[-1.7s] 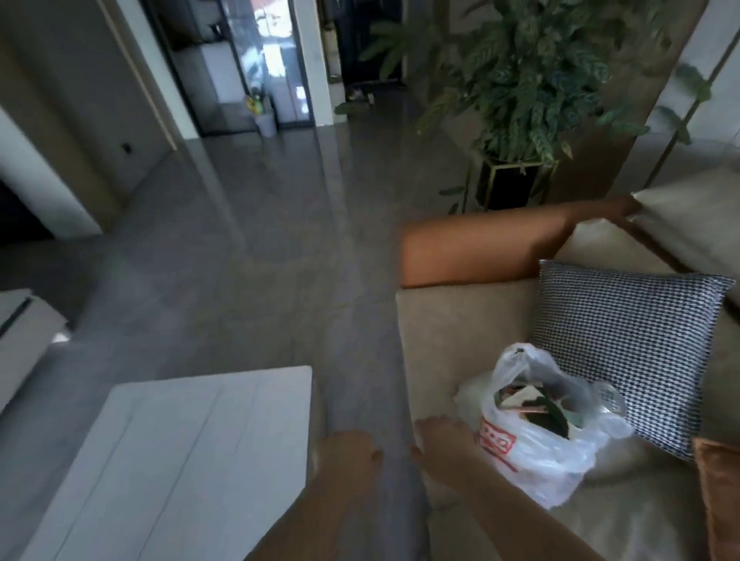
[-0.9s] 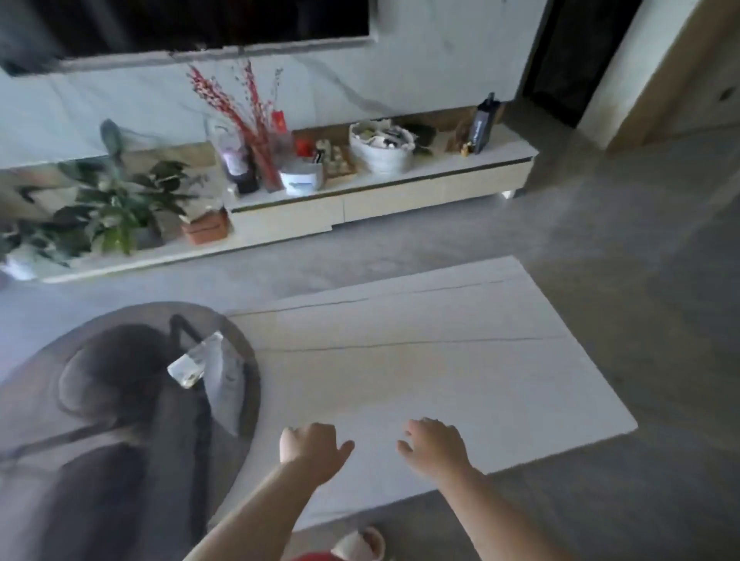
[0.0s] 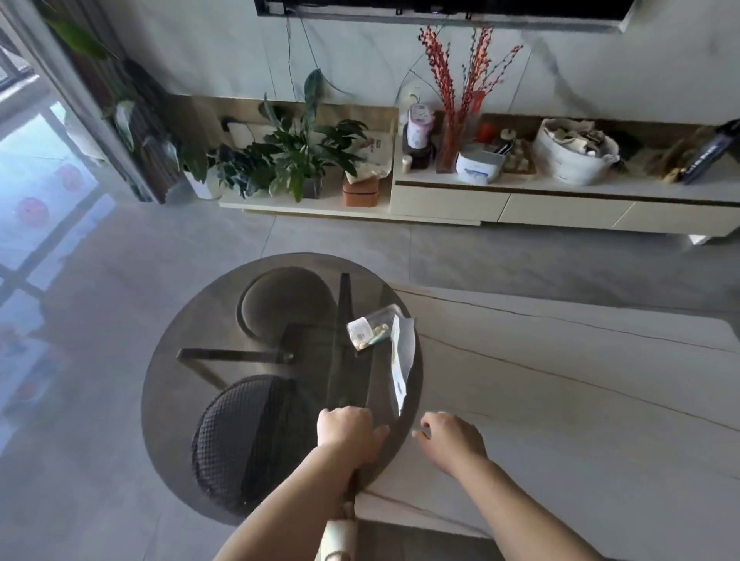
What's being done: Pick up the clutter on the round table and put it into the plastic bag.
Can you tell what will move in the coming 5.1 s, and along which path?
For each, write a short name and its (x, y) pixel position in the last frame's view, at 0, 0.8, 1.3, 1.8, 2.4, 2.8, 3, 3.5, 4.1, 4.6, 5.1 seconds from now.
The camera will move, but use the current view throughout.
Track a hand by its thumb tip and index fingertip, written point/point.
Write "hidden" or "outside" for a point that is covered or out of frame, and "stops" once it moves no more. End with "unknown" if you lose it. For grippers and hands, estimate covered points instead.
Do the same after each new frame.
clear plastic jar: (373, 329) (373, 329) (381, 321) (373, 340) (486, 392) (648, 532) outside outside outside hidden hidden
white snack pouch: (402, 359) (402, 359) (403, 342) (409, 378) (510, 474) outside outside outside outside hidden outside
left hand: (385, 422)/(362, 426) (392, 338)/(382, 326) (391, 334)/(385, 308) (376, 353)/(373, 316) (472, 411)/(486, 356) (619, 545)/(661, 474) outside outside outside unknown
right hand: (414, 423)/(426, 425) (395, 360)/(410, 337) (396, 343)/(409, 321) (409, 355)/(421, 333) (525, 428)/(538, 407) outside outside outside unknown

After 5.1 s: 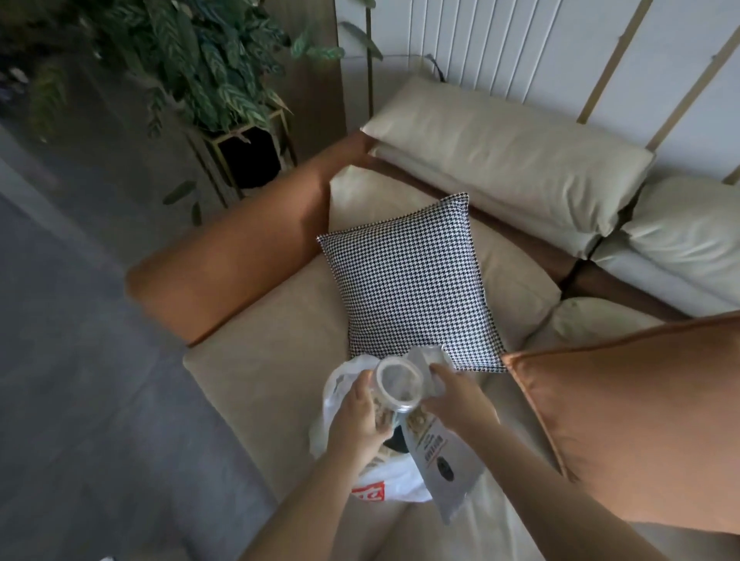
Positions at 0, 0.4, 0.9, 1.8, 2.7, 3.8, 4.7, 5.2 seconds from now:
clear plastic jar: (393, 393) (369, 395) (368, 396) (354, 398) (359, 400) (343, 407) hidden hidden
white snack pouch: (438, 440) (409, 419) (400, 417) (387, 369) (366, 351) (390, 380) (419, 380) (419, 380)
white plastic bag with red logo: (376, 445) (376, 445) (376, 445) (376, 445) (376, 445) (390, 419) (396, 424) (395, 432)
left hand: (399, 416)/(374, 367) (361, 409)/(356, 369) (358, 417)/(350, 375) (329, 390)/(344, 374) (369, 388)/(341, 363) (324, 367)/(343, 353) (385, 354)/(388, 361) (382, 362)/(385, 365)
right hand: (424, 396)/(426, 368) (400, 378)/(411, 354) (380, 389)/(397, 363) (380, 394)/(385, 351) (382, 383)/(368, 348) (384, 444)/(371, 415) (472, 404)/(461, 375) (456, 402)/(457, 379)

